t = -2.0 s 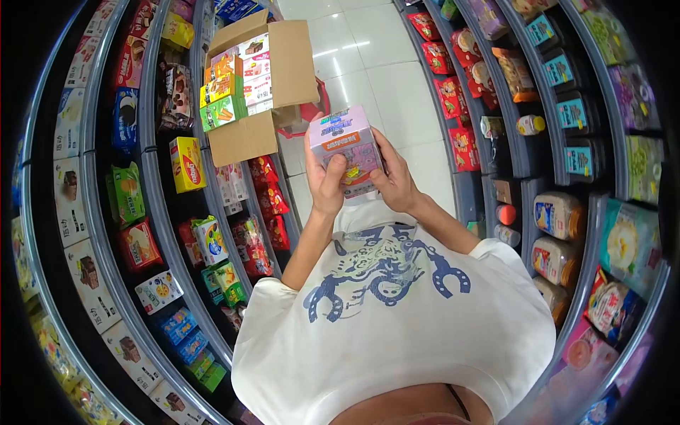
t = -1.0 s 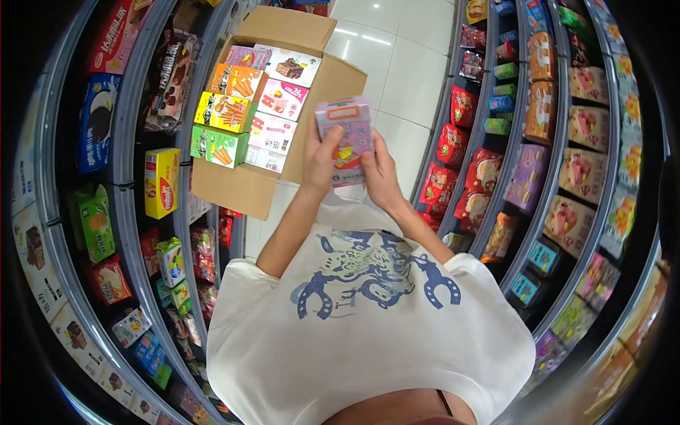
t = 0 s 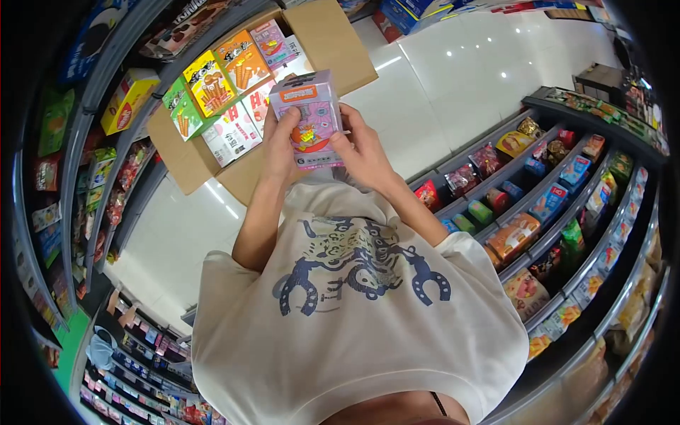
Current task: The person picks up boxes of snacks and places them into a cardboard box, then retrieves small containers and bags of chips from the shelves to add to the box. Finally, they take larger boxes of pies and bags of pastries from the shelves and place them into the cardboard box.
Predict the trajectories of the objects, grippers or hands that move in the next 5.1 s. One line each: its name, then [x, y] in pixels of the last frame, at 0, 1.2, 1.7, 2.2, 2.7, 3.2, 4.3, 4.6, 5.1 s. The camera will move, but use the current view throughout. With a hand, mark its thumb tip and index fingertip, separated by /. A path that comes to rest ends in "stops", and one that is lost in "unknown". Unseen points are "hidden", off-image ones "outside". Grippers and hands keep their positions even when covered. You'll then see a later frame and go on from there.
purple snack box: [309, 122] [279, 49] [273, 45] [267, 44] stops
left hand: [294, 109]/[294, 89] [280, 70]/[277, 71] [271, 68]/[271, 78] [259, 72]/[257, 54] [265, 68]/[264, 54] [263, 69]/[263, 57] [263, 64]/[271, 64] [259, 81]/[268, 71] [326, 71]/[329, 64]
right hand: [331, 133]/[334, 112] [299, 55]/[304, 57] [282, 46]/[280, 35] [262, 30]/[259, 39] [259, 17]/[249, 34] [261, 22]/[254, 37] [261, 8]/[247, 32] [263, 6]/[255, 28] [360, 4]/[350, 19]

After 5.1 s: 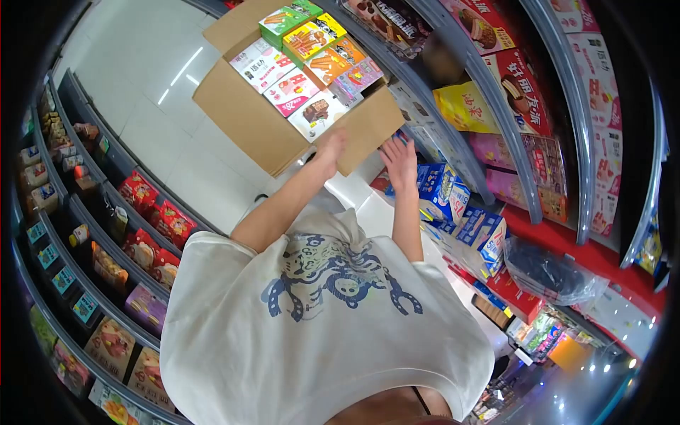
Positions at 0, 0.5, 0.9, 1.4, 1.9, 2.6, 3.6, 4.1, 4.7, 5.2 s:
left hand: [343, 131]/[348, 133] [209, 209]/[219, 202] [184, 222]/[189, 215] [139, 192]/[145, 185] [115, 150]/[121, 145] [88, 85]/[96, 82] [87, 41]/[94, 38] outside unknown
right hand: [412, 140]/[394, 138] [287, 188]/[282, 187] [203, 204]/[206, 202] [149, 159]/[157, 161] [136, 115]/[143, 119] [116, 56]/[120, 60] [110, 5]/[114, 9] outside unknown

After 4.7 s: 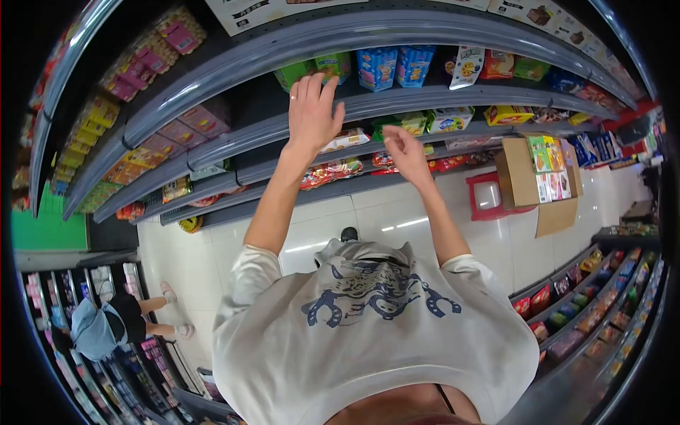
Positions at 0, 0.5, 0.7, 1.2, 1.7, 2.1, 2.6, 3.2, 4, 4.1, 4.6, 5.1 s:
green hexagonal snack container: [335, 66] [341, 67] [344, 67] [347, 66] [335, 71] [335, 81] [409, 188] [513, 300] [552, 228] [549, 213] [544, 189] [541, 190]
blue hexagonal snack container: [376, 68] [376, 68] [372, 67] [373, 64] [367, 68] [374, 77] [452, 200] [516, 313] [560, 265] [565, 259] [581, 231] [583, 211]
left hand: [339, 103]/[337, 78] [348, 62]/[343, 37] [350, 65]/[344, 40] [352, 80]/[344, 44] [341, 80]/[333, 48] [347, 89]/[338, 62] [416, 209]/[422, 182] [509, 314]/[528, 305] [558, 229]/[563, 213] [556, 209]/[555, 195] [553, 178]/[543, 170] [551, 180]/[540, 173]
right hand: [387, 139]/[386, 130] [384, 81]/[393, 58] [372, 72]/[392, 39] [363, 71]/[386, 36] [364, 83]/[382, 43] [374, 95]/[386, 52] [449, 223]/[484, 198] [511, 320]/[535, 318] [563, 267]/[576, 263] [569, 262]/[581, 258] [587, 232]/[592, 225] [589, 213]/[590, 200]

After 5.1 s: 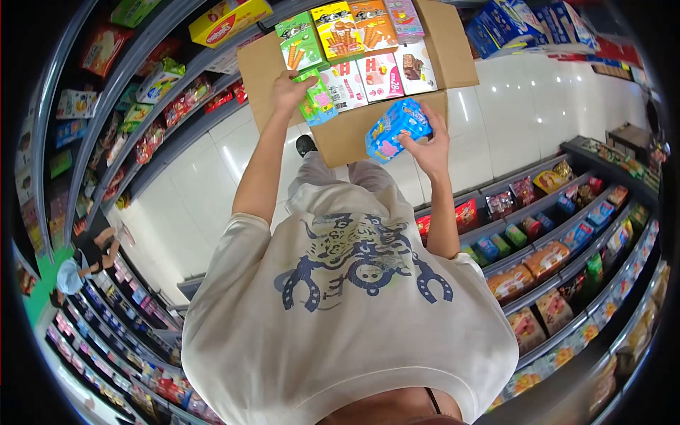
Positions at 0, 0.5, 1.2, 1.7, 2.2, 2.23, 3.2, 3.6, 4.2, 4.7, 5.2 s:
blue hexagonal snack container: [397, 130] [389, 126] [360, 94] [350, 87] [345, 85] stops
left hand: [315, 80]/[297, 76] [324, 82]/[295, 79] [314, 113]/[300, 101] [312, 121]/[301, 107] [312, 124]/[301, 109] [313, 123]/[301, 109] [326, 154]/[312, 129] [296, 207]/[288, 197] [287, 256]/[287, 254] [264, 237]/[264, 234] [192, 188]/[189, 185]
right hand: [399, 137]/[420, 105] [391, 132]/[408, 97] [347, 82]/[366, 61] [337, 75]/[355, 61] [337, 86]/[355, 63] [339, 87]/[357, 65] [373, 128]/[376, 110] [369, 188]/[374, 178] [275, 217]/[276, 201] [255, 214]/[257, 200] [186, 170]/[187, 157]

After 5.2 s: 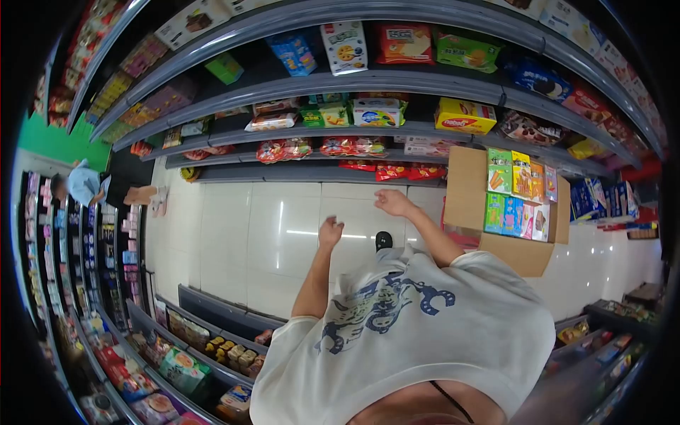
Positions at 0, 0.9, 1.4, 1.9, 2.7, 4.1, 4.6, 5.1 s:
red snack bag: [405, 45] [420, 48] [417, 50] [417, 57] [368, 199] [420, 278] [470, 263] [502, 213]
green snack bag: [466, 52] [457, 54] [458, 62] [482, 69] [418, 229] [479, 310] [511, 283] [539, 287]
left hand: [342, 223]/[334, 218] [417, 44]/[412, 22] [406, 46]/[408, 24] [411, 64]/[415, 41] [362, 211]/[357, 186] [423, 287]/[416, 273] [476, 271]/[469, 257] [508, 212]/[500, 206]
right hand: [374, 205]/[376, 194] [458, 49]/[465, 32] [460, 57]/[464, 37] [483, 75]/[486, 49] [419, 248]/[445, 225] [484, 324]/[500, 310] [522, 291]/[530, 281] [547, 284]/[554, 282]

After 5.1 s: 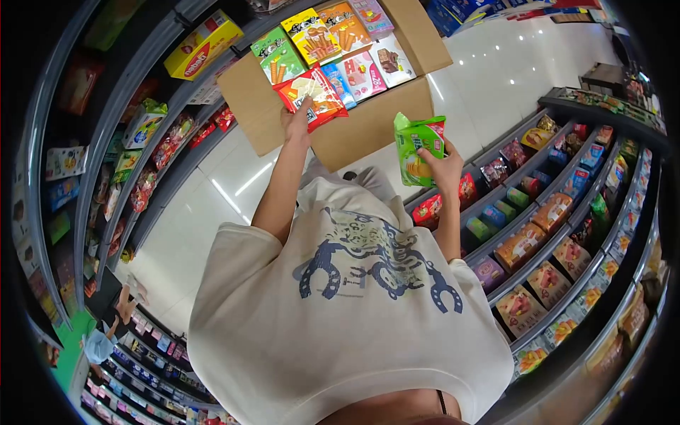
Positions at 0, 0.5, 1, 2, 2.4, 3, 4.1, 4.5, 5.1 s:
red snack bag: [311, 98] [315, 92] [336, 83] [313, 88] [309, 89] stops
green snack bag: [421, 150] [416, 99] [414, 70] [370, 76] [360, 81] [364, 91] [386, 68] [381, 75] [380, 72]
left hand: [309, 98]/[300, 96] [308, 97]/[298, 98] [349, 83]/[318, 73] [340, 97]/[301, 88] [334, 98]/[301, 85] [340, 101]/[309, 88] [338, 107]/[311, 97] unknown
right hand: [420, 151]/[437, 138] [418, 101]/[426, 86] [417, 67]/[417, 58] [371, 63]/[361, 69] [359, 69]/[349, 73] [364, 78]/[354, 84] [385, 72]/[372, 51] [378, 79]/[364, 62] [361, 66]/[353, 63]

